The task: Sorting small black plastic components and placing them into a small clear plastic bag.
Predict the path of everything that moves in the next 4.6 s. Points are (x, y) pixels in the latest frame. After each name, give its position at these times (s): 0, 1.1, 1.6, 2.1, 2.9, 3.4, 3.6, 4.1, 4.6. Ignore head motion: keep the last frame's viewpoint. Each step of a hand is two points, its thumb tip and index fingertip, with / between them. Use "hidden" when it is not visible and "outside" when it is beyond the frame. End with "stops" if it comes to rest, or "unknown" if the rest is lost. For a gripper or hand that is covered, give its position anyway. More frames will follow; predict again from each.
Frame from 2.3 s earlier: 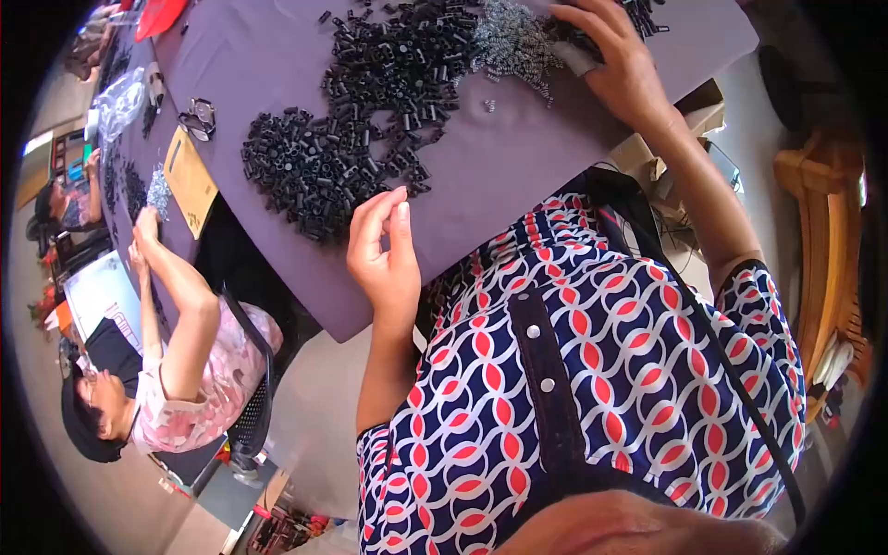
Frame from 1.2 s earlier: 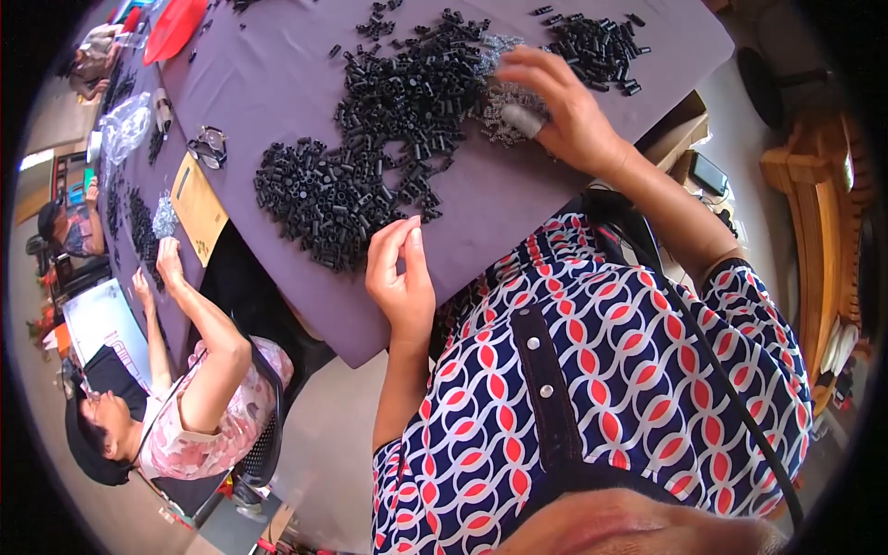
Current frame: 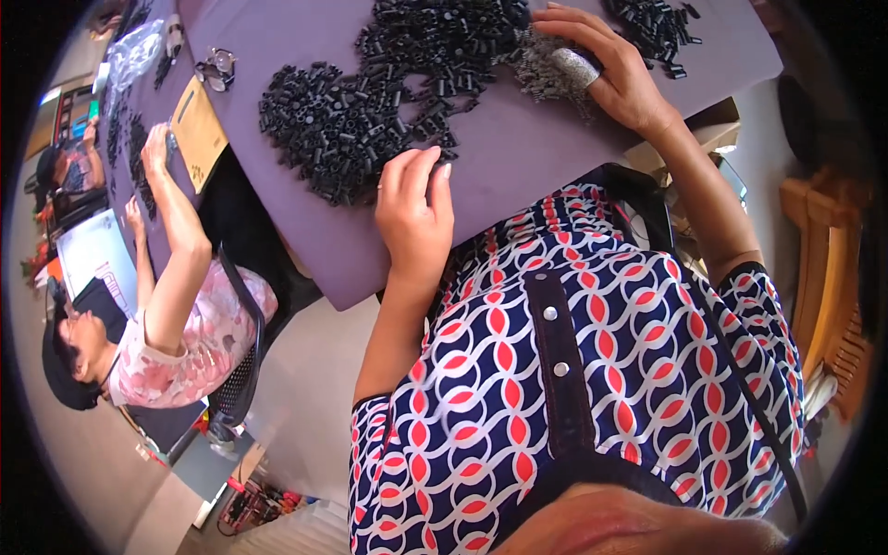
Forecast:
small black plastic part: hidden (427, 168) (412, 196) (330, 241) hidden hidden hidden hidden hidden
left hand: (440, 169)/(435, 152) (421, 180)/(416, 167) (415, 196)/(410, 189) (310, 249)/(322, 223) unknown
right hand: (560, 59)/(543, 28) (532, 143)/(502, 124) (546, 167)/(510, 145) (560, 199)/(542, 178) (592, 311)/(578, 288) (594, 266)/(577, 267) (568, 267)/(551, 262) (537, 259)/(516, 254) (529, 270)/(508, 261)

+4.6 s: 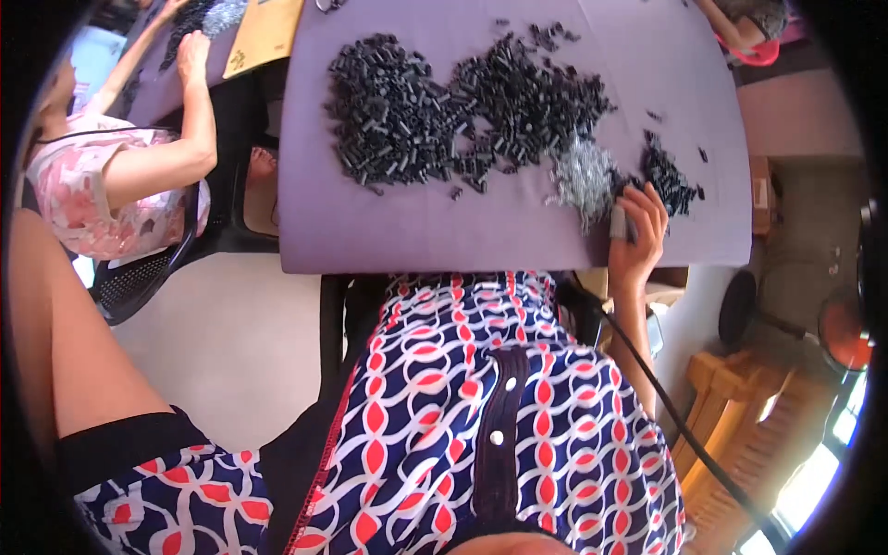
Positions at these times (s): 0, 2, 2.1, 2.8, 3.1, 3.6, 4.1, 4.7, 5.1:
left hand: (266, 57)/(297, 11) (567, 208)/(575, 197) (567, 207)/(575, 197) (576, 211)/(579, 205) (561, 200)/(571, 202) (564, 212)/(574, 204) (566, 219)/(577, 205) (570, 161)/(575, 154) (569, 128)/(571, 112)
right hand: (623, 227)/(622, 206) (639, 233)/(634, 203) (640, 236)/(635, 205) (648, 237)/(643, 212) (638, 232)/(633, 214) (619, 232)/(622, 209) (638, 242)/(636, 217) (649, 234)/(652, 211) (651, 238)/(655, 214)

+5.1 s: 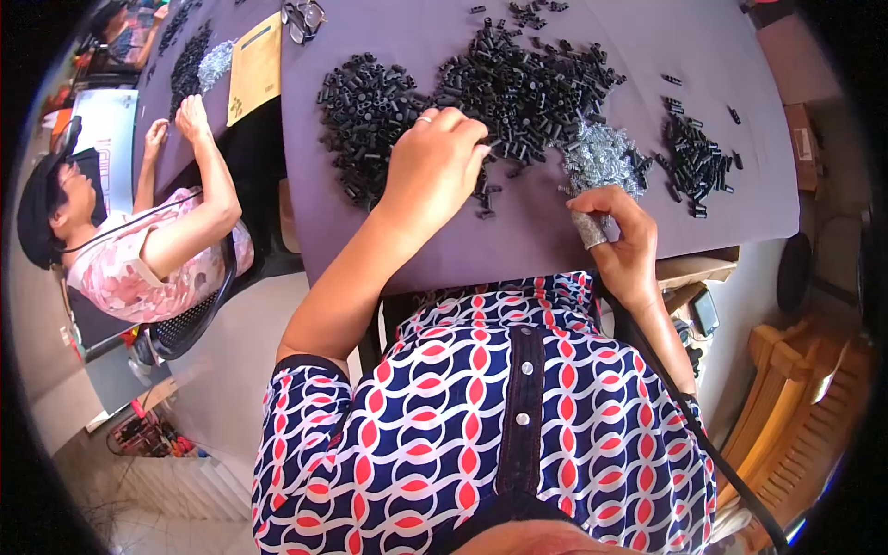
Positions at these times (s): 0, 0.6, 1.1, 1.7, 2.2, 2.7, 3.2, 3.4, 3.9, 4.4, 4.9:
small black plastic part: hidden (524, 193) (552, 215) (542, 235) (530, 265) (500, 263) (473, 227) (480, 221) (531, 211) (527, 220) (520, 234)
small black plastic sleeve: hidden hidden hidden hidden hidden hidden hidden (506, 215) (553, 207) (537, 219) (525, 236)
left hand: (482, 148)/(479, 134) (514, 196)/(517, 189) (541, 215)/(556, 187) (528, 233)/(547, 191) (522, 263)/(532, 230) (490, 261)/(499, 257) (461, 227)/(472, 227) (468, 225)/(479, 222) (521, 216)/(527, 213) (516, 219)/(523, 219) (507, 228)/(516, 234)
right hand: (587, 227)/(580, 205) (594, 235)/(584, 210) (570, 225)/(567, 208) (555, 247)/(549, 231) (537, 285)/(532, 267) (526, 277)/(502, 253) (524, 224)/(496, 200) (522, 227)/(506, 212) (557, 217)/(554, 202) (550, 234)/(543, 213) (561, 256)/(540, 235)

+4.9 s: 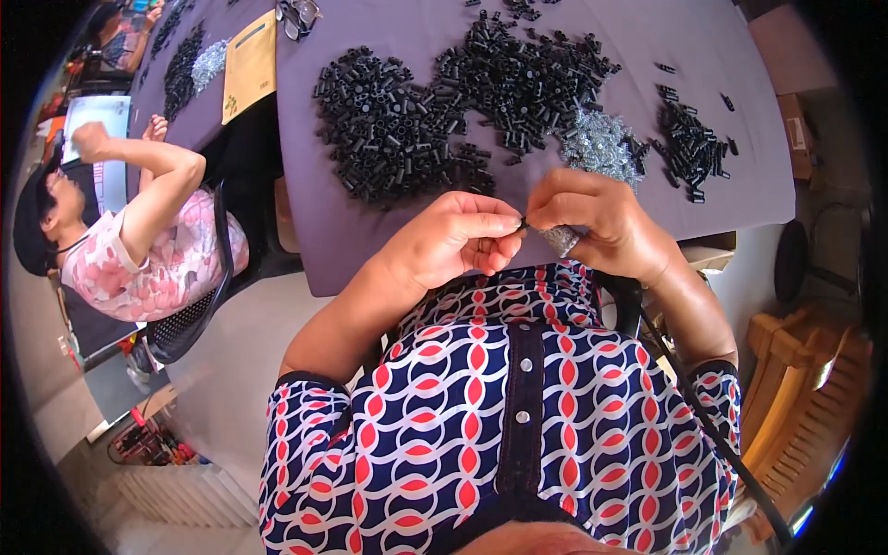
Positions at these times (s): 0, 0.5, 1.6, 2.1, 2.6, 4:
small black plastic part: (522, 222) (530, 202) (538, 204) (542, 200) (554, 195) (562, 211)
small black plastic sleeve: (527, 223) (540, 197) (545, 204) (551, 196) (558, 189) (565, 202)
left hand: (507, 215)/(517, 222) (516, 201)/(524, 208) (529, 213)/(532, 198) (530, 204)/(540, 205) (547, 198)/(553, 197) (545, 206)/(561, 211)
right hand: (566, 244)/(543, 222) (565, 227)/(534, 172) (557, 221)/(556, 205) (547, 232)/(549, 188) (546, 219)/(557, 180) (547, 230)/(560, 187)

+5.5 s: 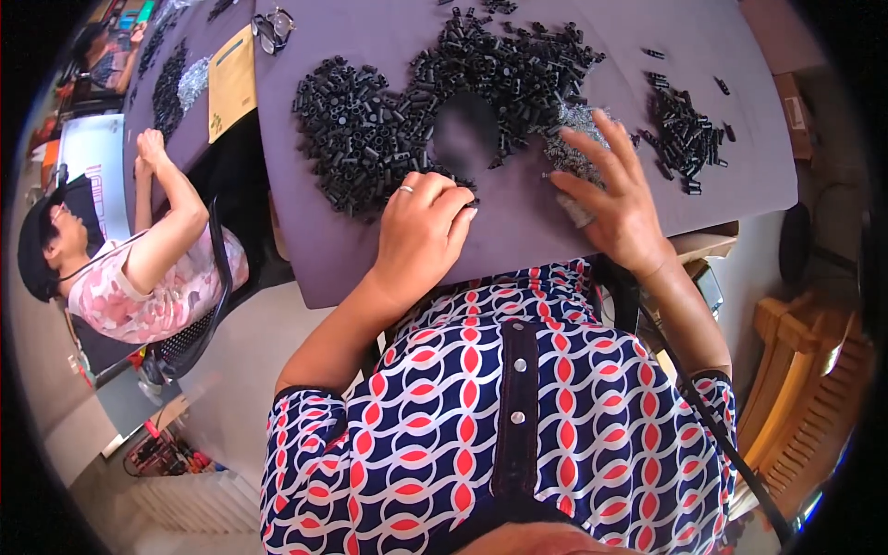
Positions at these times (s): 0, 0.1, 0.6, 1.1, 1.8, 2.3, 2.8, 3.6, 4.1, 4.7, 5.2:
small black plastic part: hidden hidden hidden hidden (446, 175) (434, 198) (479, 203) (484, 203) (486, 249) (459, 254) (424, 223)
tiny metal spring: hidden hidden hidden hidden (510, 181) (510, 181) (499, 203) (492, 198) hidden hidden hidden
left hand: (468, 212)/(467, 201) (461, 213)/(461, 203) (435, 218)/(434, 207) (428, 188)/(434, 178) (436, 180)/(436, 171) (422, 186)/(433, 181) (469, 205)/(474, 193) (480, 213)/(479, 178) (487, 257)/(494, 204) (446, 255)/(458, 249) (413, 224)/(422, 224)
right hand: (587, 197)/(567, 174) (573, 204)/(549, 177) (526, 202)/(508, 190) (539, 199)/(519, 187) (548, 197)/(530, 183) (537, 196)/(520, 185) (526, 220)/(510, 197) (512, 208)/(505, 191) (520, 252)/(489, 237) (476, 261)/(455, 243) (473, 183)/(459, 173)

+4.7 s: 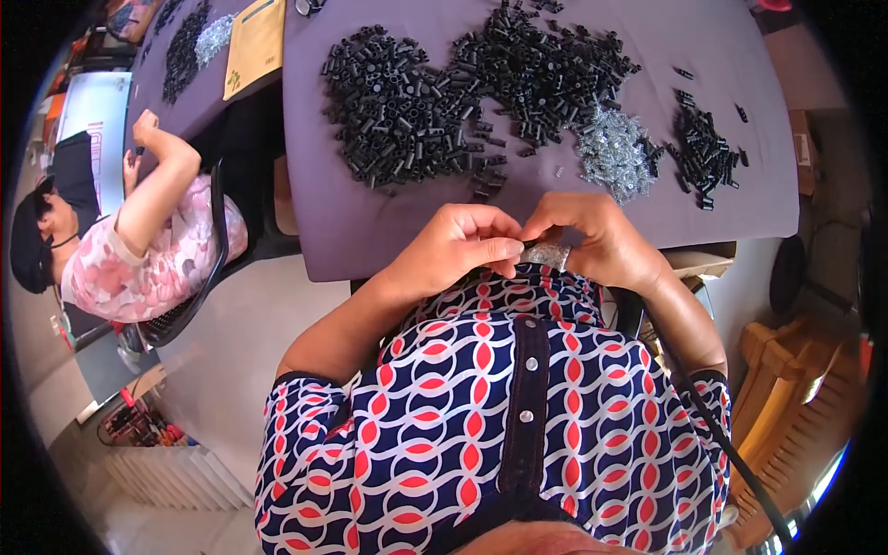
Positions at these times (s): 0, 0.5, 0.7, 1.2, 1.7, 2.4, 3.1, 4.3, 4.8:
small black plastic part: (524, 244) (492, 206) (519, 213) (553, 206) (560, 217) (549, 200) (559, 215) (570, 193) (584, 220)
small black plastic sleeve: hidden hidden (535, 199) (565, 205) (565, 216) (556, 198) (566, 214) (576, 188) (589, 214)
left hand: (512, 244)/(522, 239) (481, 206)/(488, 207) (508, 215)/(511, 216) (545, 208)/(549, 208) (550, 212)/(558, 221) (546, 206)/(548, 204) (550, 224)/(555, 218) (561, 187)/(572, 191) (573, 202)/(587, 212)
right hand: (544, 254)/(527, 232) (544, 172)/(534, 160) (551, 212)/(545, 195) (574, 220)/(569, 194) (598, 230)/(568, 205) (565, 212)/(565, 196) (576, 228)/(573, 217) (572, 209)/(583, 187) (574, 234)/(583, 205)

